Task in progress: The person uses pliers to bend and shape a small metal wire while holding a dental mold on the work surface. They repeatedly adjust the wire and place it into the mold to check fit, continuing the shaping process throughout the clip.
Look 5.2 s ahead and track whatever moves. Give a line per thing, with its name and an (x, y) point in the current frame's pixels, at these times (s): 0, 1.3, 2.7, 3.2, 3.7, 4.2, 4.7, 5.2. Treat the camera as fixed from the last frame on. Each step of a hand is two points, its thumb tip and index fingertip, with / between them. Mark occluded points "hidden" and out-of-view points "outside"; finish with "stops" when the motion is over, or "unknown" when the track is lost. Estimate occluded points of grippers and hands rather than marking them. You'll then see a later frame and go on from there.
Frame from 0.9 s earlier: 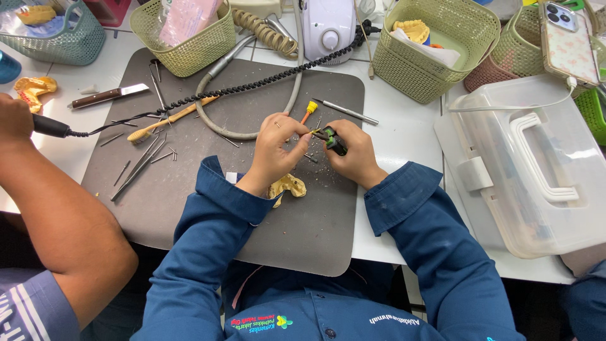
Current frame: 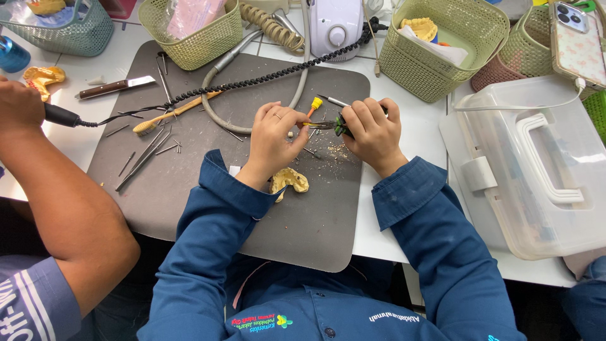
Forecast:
green and black pliers: (338, 125) (339, 129) (338, 130) (337, 132) (334, 138) stops
left hand: (306, 126)/(305, 123) (309, 131)/(306, 128) (306, 127)/(306, 119) (307, 118)/(304, 116) (317, 133)/(314, 130) (316, 133)/(313, 132) stops
right hand: (345, 122)/(346, 109) (338, 121)/(348, 117) (341, 135)/(346, 126) (334, 138)/(339, 122) (323, 138)/(328, 132) stops

